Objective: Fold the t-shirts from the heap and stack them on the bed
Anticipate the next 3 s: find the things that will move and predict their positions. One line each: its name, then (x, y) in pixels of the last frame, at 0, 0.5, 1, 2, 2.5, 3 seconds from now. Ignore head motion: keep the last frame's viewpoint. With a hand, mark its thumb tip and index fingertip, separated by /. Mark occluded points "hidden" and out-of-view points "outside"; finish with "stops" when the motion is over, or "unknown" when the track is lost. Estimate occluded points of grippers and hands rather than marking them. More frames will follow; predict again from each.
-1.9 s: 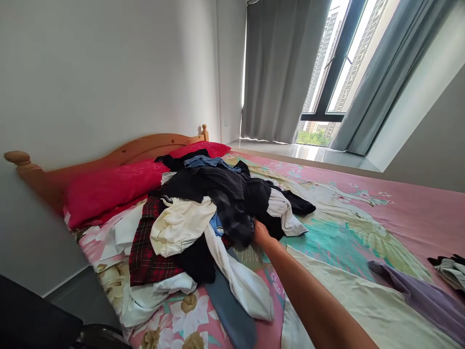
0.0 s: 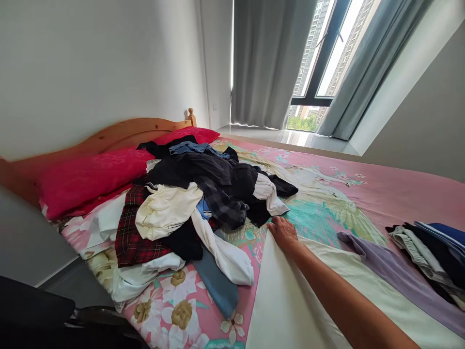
cream t-shirt with green and purple sleeves: (341, 296) (370, 318) (355, 297) (344, 295) (362, 317) (364, 339)
right hand: (270, 224)/(273, 221) (280, 249)/(282, 236) (368, 242)/(366, 242) (394, 277)/(393, 261) outside outside

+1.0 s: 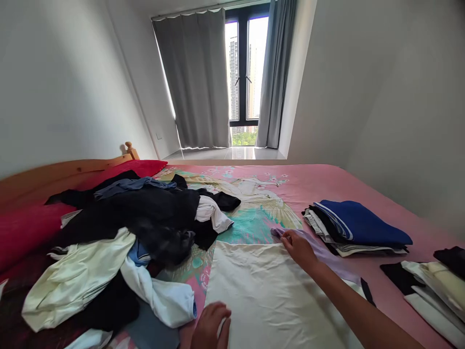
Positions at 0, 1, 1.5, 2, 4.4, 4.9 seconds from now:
cream t-shirt with green and purple sleeves: (280, 291) (280, 292) (291, 306) (288, 328) outside (294, 340)
left hand: (228, 319)/(231, 317) (230, 253)/(225, 241) (234, 321)/(231, 295) unknown
right hand: (283, 237)/(284, 237) (306, 259)/(305, 245) (377, 302)/(371, 283) outside/(375, 324) unknown

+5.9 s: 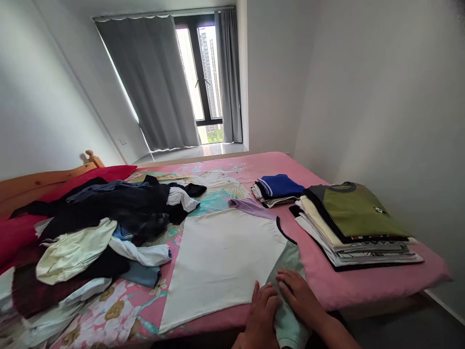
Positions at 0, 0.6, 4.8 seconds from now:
cream t-shirt with green and purple sleeves: (231, 257) (229, 257) (226, 238)
left hand: (286, 327)/(284, 301) (284, 344)/(290, 338) (179, 264)/(174, 271)
right hand: (280, 283)/(275, 279) (305, 321)/(295, 318) (281, 241)/(289, 244)

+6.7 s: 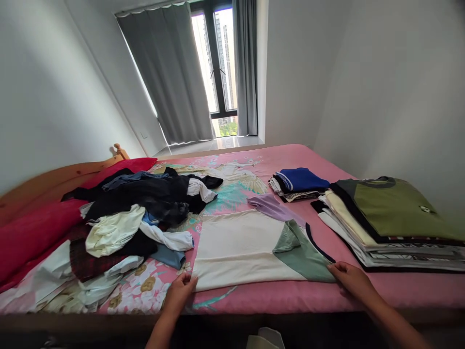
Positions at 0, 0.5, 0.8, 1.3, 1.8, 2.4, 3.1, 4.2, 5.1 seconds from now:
cream t-shirt with green and purple sleeves: (248, 249) (248, 248) (249, 247) (248, 247) (249, 246) (250, 246) (248, 247) (251, 231) (248, 249)
left hand: (196, 276)/(193, 281) (192, 281)/(190, 277) (220, 281)/(226, 273) (242, 275)/(239, 257) (243, 275)/(239, 257) (242, 275)/(238, 257) (210, 275)/(201, 259) unknown

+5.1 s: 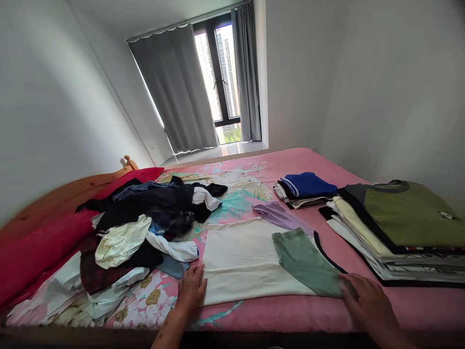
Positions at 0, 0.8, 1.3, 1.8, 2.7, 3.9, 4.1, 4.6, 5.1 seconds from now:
cream t-shirt with green and purple sleeves: (253, 260) (251, 259) (251, 262) (251, 261) (251, 260) (250, 251) stops
left hand: (201, 279)/(202, 267) (204, 283)/(194, 288) (203, 288)/(198, 296) (203, 283)/(201, 288) (200, 288)/(198, 281) (288, 259)/(281, 240) (283, 253)/(281, 242) (269, 240)/(276, 237) (271, 240)/(280, 239)
right hand: (339, 286)/(336, 276) (338, 286)/(352, 299) (335, 286)/(348, 299) (333, 283)/(346, 298) (338, 285)/(351, 299) (300, 232)/(302, 231) (300, 231)/(299, 231) (305, 264)/(299, 261) (305, 270)/(298, 271)

